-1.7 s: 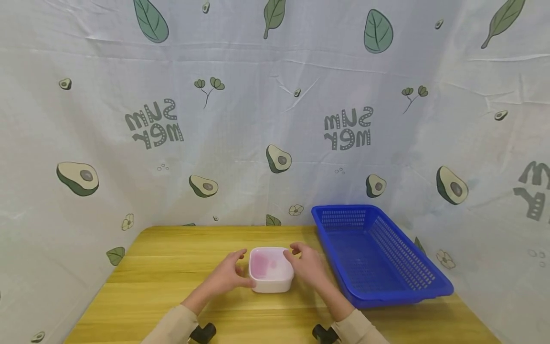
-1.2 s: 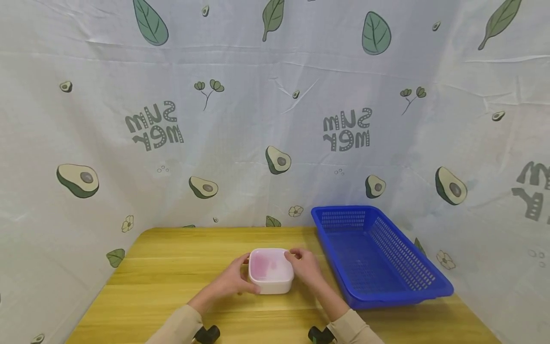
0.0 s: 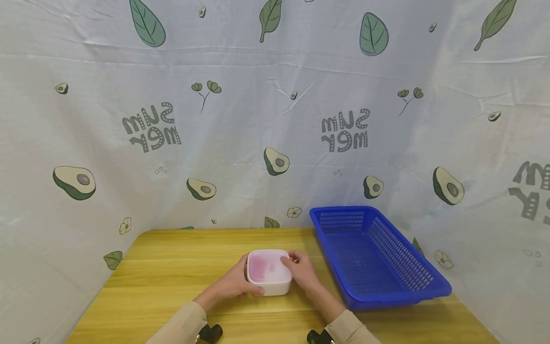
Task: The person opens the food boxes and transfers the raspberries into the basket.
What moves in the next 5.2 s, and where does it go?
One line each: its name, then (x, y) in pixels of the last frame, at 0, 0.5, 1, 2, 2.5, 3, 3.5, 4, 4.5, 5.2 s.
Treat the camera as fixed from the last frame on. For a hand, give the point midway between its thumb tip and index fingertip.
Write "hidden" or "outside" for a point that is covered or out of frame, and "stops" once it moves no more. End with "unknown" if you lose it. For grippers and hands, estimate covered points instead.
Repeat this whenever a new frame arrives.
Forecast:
translucent plastic lid: (268, 267) (269, 265) (269, 264) (271, 263) (270, 262) (271, 260) (271, 260) (272, 260) (279, 248) (286, 234)
right hand: (293, 259) (293, 259) (294, 255) (293, 253) (293, 251) (293, 248) (295, 249) (296, 248) (303, 241) (303, 231)

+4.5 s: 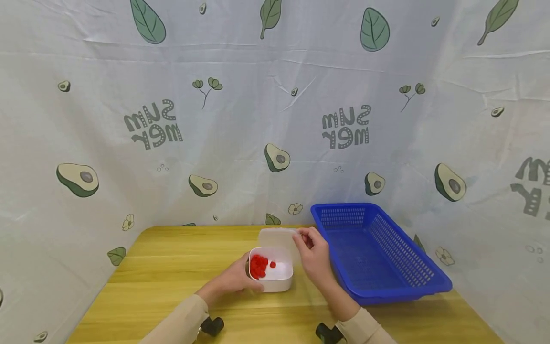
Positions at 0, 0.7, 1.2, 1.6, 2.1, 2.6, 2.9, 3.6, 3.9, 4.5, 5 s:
translucent plastic lid: (279, 245) (286, 231) (287, 235) (289, 237) (291, 241) stops
left hand: (272, 273) (268, 274) (267, 274) (266, 274) (266, 273) (262, 269) (263, 269) (260, 269) stops
right hand: (304, 237) (304, 228) (300, 238) (296, 247) (296, 256) (295, 261) (295, 261) (295, 261) (294, 260) (286, 241) (269, 245)

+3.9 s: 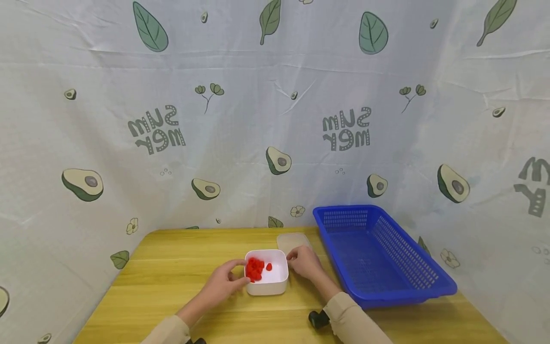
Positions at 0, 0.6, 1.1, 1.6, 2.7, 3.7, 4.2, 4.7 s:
right hand: (296, 263) (288, 243) (270, 248) (262, 253) (262, 261) stops

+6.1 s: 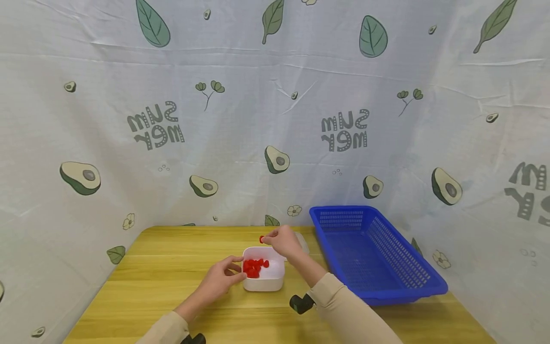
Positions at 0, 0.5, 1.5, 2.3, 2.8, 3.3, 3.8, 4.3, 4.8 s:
red raspberry: (262, 239) (281, 230) (322, 222) (341, 230) (348, 238) (334, 252) stops
right hand: (273, 243) (293, 233) (335, 223) (358, 231) (365, 237) (369, 237) (349, 239) (342, 248) (340, 248)

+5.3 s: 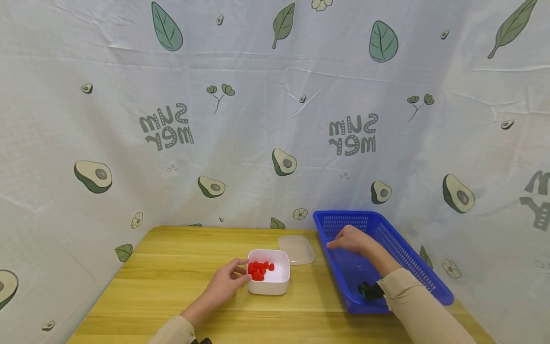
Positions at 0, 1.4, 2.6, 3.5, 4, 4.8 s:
right hand: (342, 252) (292, 243) (266, 251) (261, 265) (261, 267) (260, 270)

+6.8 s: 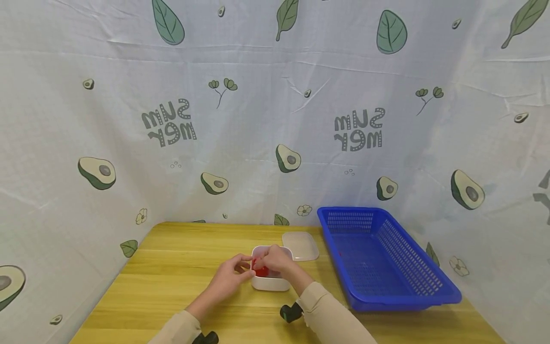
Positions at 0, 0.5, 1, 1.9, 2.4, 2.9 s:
red raspberry: hidden hidden (259, 258) (275, 239) (298, 228) (317, 224)
right hand: (265, 268) (265, 267) (268, 260) (283, 240) (308, 229) (327, 225)

